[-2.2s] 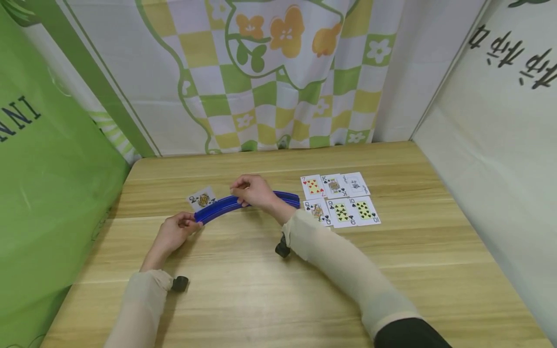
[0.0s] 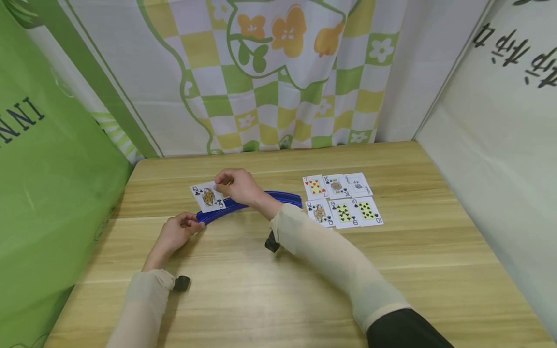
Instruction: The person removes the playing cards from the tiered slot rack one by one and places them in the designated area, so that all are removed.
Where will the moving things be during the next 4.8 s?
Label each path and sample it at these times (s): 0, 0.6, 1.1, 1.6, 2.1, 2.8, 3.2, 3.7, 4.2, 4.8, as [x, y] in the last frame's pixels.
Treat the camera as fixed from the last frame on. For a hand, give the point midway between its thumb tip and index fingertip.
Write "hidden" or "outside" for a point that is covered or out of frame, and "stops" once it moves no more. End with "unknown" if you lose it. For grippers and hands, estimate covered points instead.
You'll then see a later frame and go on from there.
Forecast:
queen of clubs playing card: [208, 196] [230, 203] [251, 203] [274, 203] [294, 207] [319, 215] [329, 220] [342, 228] [349, 236] [351, 242]
right hand: [219, 186] [239, 189] [260, 187] [282, 187] [303, 192] [329, 199] [340, 204] [352, 212] [356, 218] [361, 228]

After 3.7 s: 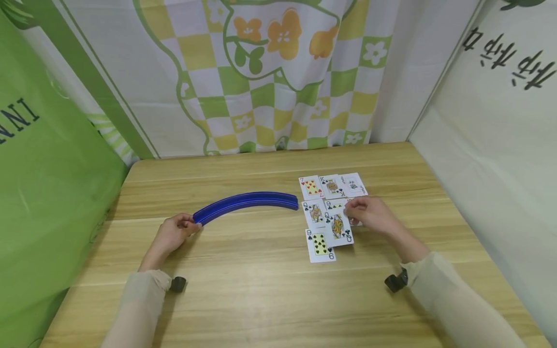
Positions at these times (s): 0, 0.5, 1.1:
queen of clubs playing card: [338, 227] [344, 236] [347, 242]
right hand: [348, 211] [352, 217] [356, 227]

